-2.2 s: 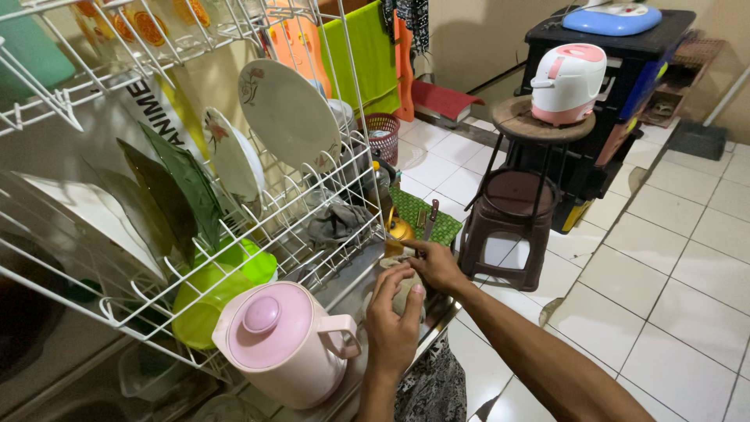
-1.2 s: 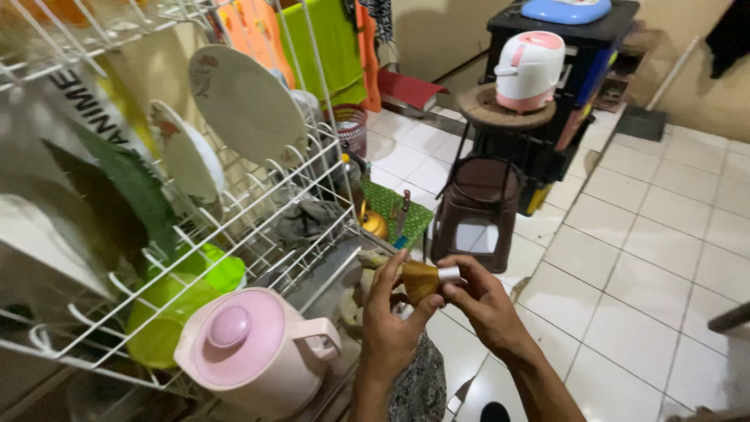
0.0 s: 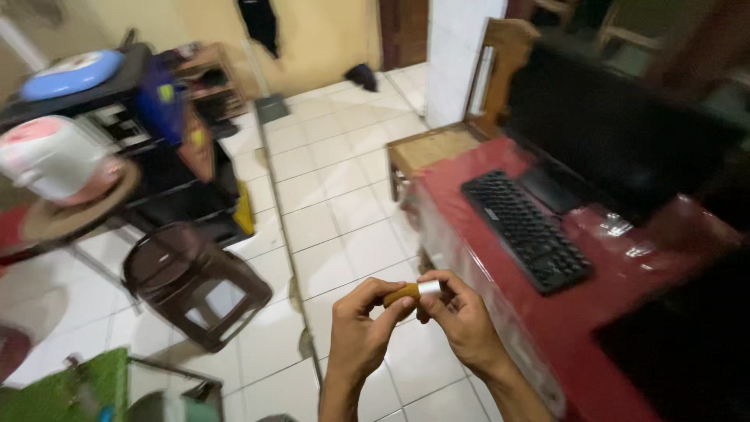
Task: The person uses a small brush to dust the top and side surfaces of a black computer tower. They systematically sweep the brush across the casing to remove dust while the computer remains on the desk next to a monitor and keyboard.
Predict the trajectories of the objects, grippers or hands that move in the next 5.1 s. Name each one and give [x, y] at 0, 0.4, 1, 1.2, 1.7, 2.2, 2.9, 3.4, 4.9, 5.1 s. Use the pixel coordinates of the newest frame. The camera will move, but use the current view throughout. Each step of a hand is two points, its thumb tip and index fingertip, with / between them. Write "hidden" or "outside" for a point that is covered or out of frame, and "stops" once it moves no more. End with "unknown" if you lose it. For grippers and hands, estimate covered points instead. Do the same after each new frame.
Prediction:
small brush with golden bristles and silver handle: [411, 292] [545, 280] [692, 315] [741, 304] outside outside outside outside outside outside
left hand: [408, 301]/[405, 290] [538, 284]/[538, 276] [633, 277]/[646, 277] [606, 256]/[619, 254] [641, 214]/[655, 198] outside/[741, 162] outside outside outside outside
right hand: [422, 300]/[418, 284] [545, 292]/[544, 275] [705, 326]/[702, 317] outside outside outside outside outside outside outside

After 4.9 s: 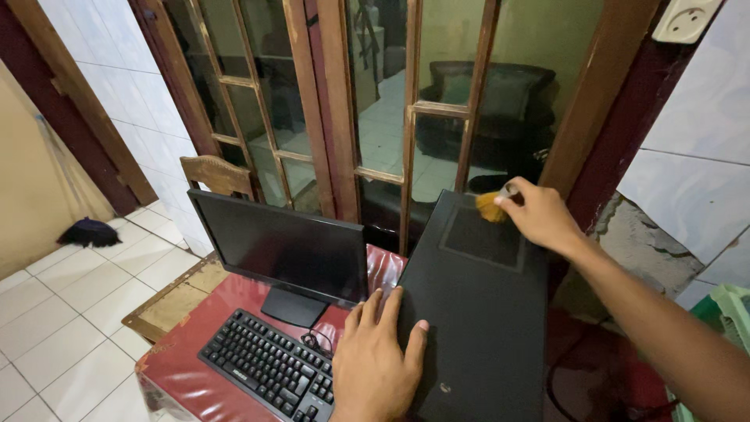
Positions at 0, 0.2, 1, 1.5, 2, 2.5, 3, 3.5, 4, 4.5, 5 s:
small brush with golden bristles and silver handle: [496, 203] [469, 245] [502, 263] [521, 275] [495, 261] [477, 197] [458, 190] [454, 200] [444, 210] [438, 234] [434, 260]
left hand: [421, 325]/[394, 284] [425, 326]/[399, 284] [426, 333]/[417, 296] [428, 335]/[418, 296] [427, 335]/[417, 296] [424, 337]/[415, 300] [425, 333]/[416, 297] [426, 331]/[416, 297] [428, 330]/[417, 297] [392, 332]/[382, 297] [369, 357]/[359, 316]
right hand: [493, 201]/[499, 195] [477, 249]/[476, 246] [508, 262]/[503, 259] [528, 270]/[522, 269] [504, 260]/[503, 258] [480, 194]/[485, 185] [458, 184]/[461, 180] [451, 190]/[457, 178] [442, 202]/[450, 197] [438, 228]/[440, 222] [433, 258]/[437, 246]

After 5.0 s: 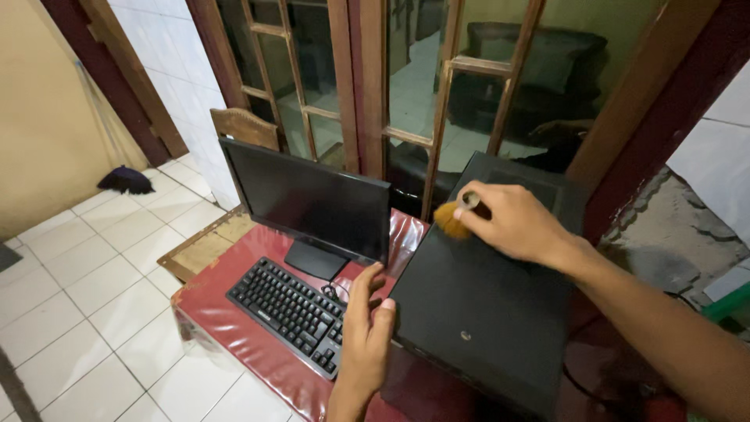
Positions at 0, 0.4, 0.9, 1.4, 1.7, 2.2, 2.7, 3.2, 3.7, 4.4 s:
small brush with golden bristles and silver handle: [457, 215] [448, 277] [459, 258] [457, 260] [460, 320] [499, 307] [535, 294] [556, 335] [538, 362] [509, 285]
right hand: [456, 212]/[461, 202] [448, 275]/[448, 267] [461, 257]/[467, 252] [452, 258]/[462, 249] [473, 326]/[461, 307] [503, 312]/[502, 289] [548, 297]/[547, 283] [574, 350]/[567, 326] [552, 375]/[537, 344] [509, 283]/[517, 273]

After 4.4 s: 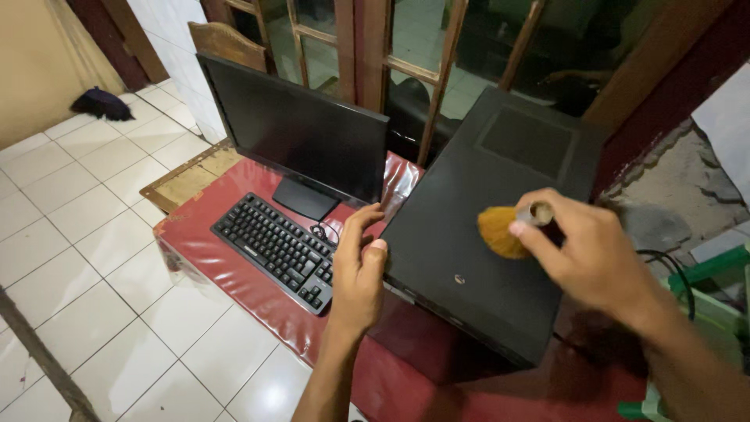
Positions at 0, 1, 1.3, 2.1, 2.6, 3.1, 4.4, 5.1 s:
small brush with golden bristles and silver handle: [512, 227] [415, 251] [407, 219] [431, 208] [471, 240] [497, 225] [528, 227] [507, 278]
left hand: [377, 245]/[380, 209] [372, 248]/[373, 218] [373, 246]/[374, 216] [369, 247]/[370, 214] [369, 247]/[371, 211] [368, 245]/[377, 219] [428, 278]/[425, 248] [425, 287]/[423, 253]
right hand: [513, 225]/[521, 216] [427, 263]/[420, 239] [411, 223]/[407, 205] [439, 212]/[433, 201] [468, 235]/[469, 229] [496, 220]/[503, 213] [531, 223]/[537, 213] [508, 266]/[511, 258]

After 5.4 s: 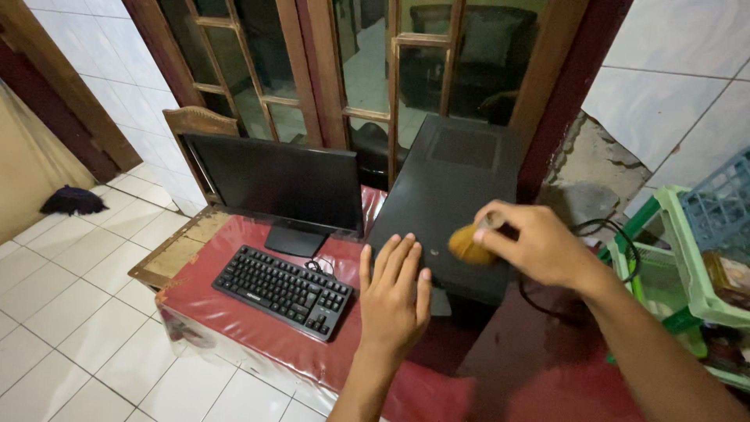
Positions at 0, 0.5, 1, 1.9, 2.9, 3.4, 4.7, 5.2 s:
small brush with golden bristles and silver handle: [476, 239] [483, 236] [513, 204] [518, 138] [466, 131] [443, 124] [478, 108] [504, 112]
black computer tower: [443, 223] [447, 234] [480, 211] [501, 210] [491, 205] stops
left hand: [424, 271]/[417, 245] [423, 274]/[418, 248] [435, 269]/[428, 243] [456, 229]/[440, 214] [472, 221]/[430, 192] [474, 216]/[433, 189] [469, 215]/[430, 189] [468, 218]/[427, 190]
right hand: [476, 234]/[476, 222] [487, 233]/[487, 220] [517, 203]/[510, 192] [519, 134]/[520, 120] [468, 136]/[465, 122] [442, 129]/[439, 116] [478, 103]/[481, 93] [505, 107]/[507, 100]

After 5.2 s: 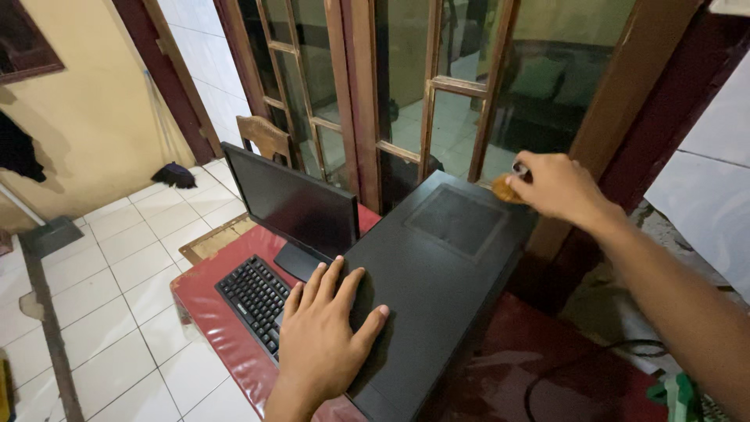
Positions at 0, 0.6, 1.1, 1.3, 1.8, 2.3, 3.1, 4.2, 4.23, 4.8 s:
small brush with golden bristles and silver handle: [511, 184] [496, 227] [495, 265] [529, 210] [507, 242] [482, 294] [502, 298] [487, 345] [473, 372] outside
right hand: [510, 180]/[521, 171] [505, 229]/[507, 223] [510, 263]/[506, 256] [533, 208]/[537, 195] [508, 247]/[512, 234] [485, 312]/[487, 290] [504, 318]/[508, 299] [490, 359]/[490, 344] [481, 381]/[482, 363] outside

